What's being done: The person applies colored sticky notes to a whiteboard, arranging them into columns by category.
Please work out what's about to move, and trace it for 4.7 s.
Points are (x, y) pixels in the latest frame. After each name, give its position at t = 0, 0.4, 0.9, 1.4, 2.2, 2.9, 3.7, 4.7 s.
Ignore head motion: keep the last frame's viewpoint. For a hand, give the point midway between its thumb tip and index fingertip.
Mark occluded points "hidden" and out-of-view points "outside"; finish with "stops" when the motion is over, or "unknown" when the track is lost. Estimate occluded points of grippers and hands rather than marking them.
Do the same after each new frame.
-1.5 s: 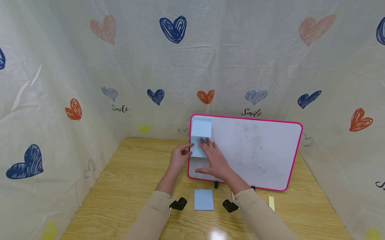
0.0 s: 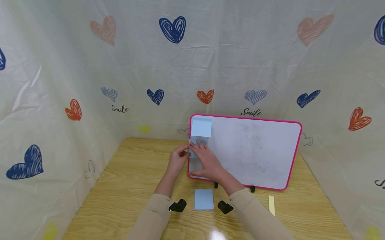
left hand: (188, 150) (189, 151) (188, 150) (189, 148) (190, 147) (190, 147) (191, 146) (194, 169)
right hand: (187, 161) (187, 161) (187, 160) (187, 158) (186, 156) (188, 155) (196, 156) (205, 172)

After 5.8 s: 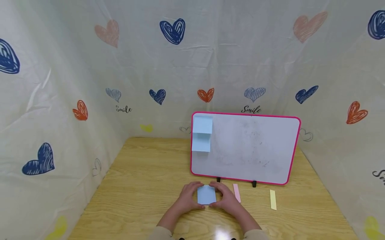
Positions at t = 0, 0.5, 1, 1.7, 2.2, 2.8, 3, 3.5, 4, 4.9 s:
light blue square sticky note: hidden hidden (207, 194) (206, 191) (207, 189) (208, 188) (208, 188) (210, 186) (210, 185) (214, 182)
right hand: (207, 196) (207, 196) (207, 197) (209, 198) (211, 195) (213, 193) (214, 192) (214, 191) (215, 189) (218, 188)

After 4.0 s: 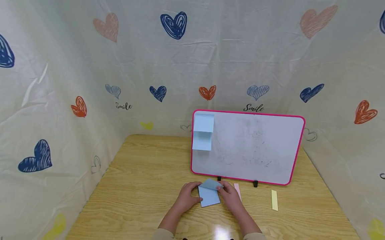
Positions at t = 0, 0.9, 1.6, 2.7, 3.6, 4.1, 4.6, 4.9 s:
light blue square sticky note: (211, 185) (215, 182) (217, 180) (217, 181) (213, 175) (206, 171) (202, 164) (201, 162)
left hand: (200, 193) (201, 196) (201, 196) (202, 196) (202, 177) (200, 175) (195, 169) (194, 166)
right hand: (215, 189) (219, 187) (222, 186) (221, 185) (218, 181) (208, 178) (204, 174) (202, 175)

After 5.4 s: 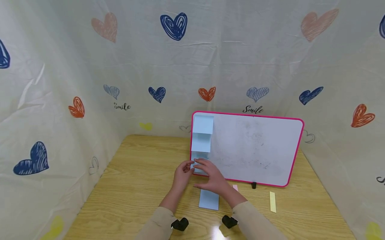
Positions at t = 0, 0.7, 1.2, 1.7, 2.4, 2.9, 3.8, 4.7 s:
narrow pink sticky note pad: (236, 189) hidden hidden hidden hidden hidden (238, 194) (232, 199)
left hand: (192, 167) (191, 166) (192, 167) (192, 167) (192, 167) (193, 172) (217, 184) (225, 199)

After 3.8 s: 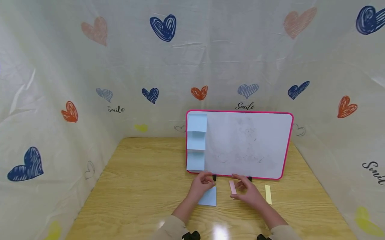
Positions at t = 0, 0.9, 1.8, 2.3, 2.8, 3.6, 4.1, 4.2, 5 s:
narrow pink sticky note pad: (233, 189) (228, 194) (225, 197) (225, 196) (226, 196) (225, 198) stops
left hand: (213, 181) (221, 196) (223, 199) (223, 199) (223, 199) (222, 195) stops
right hand: (230, 187) (226, 196) stops

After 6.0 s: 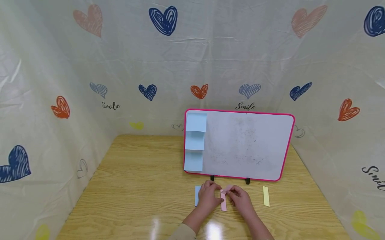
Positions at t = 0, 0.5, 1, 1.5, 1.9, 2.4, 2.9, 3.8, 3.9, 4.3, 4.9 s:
narrow pink sticky note: (227, 189) (228, 189) (230, 188) (230, 187) (231, 187) (232, 188) (230, 176) (224, 146) (223, 144) (221, 137) (219, 130)
left hand: (222, 197) (222, 197) (222, 198) (222, 197) (222, 198) (222, 197) (222, 183) (223, 153) (222, 151) (220, 144) (218, 136)
right hand: (226, 194) (227, 193) (228, 191) (228, 190) (229, 190) (229, 191) (231, 177) (223, 150) (222, 149) (220, 141) (215, 141)

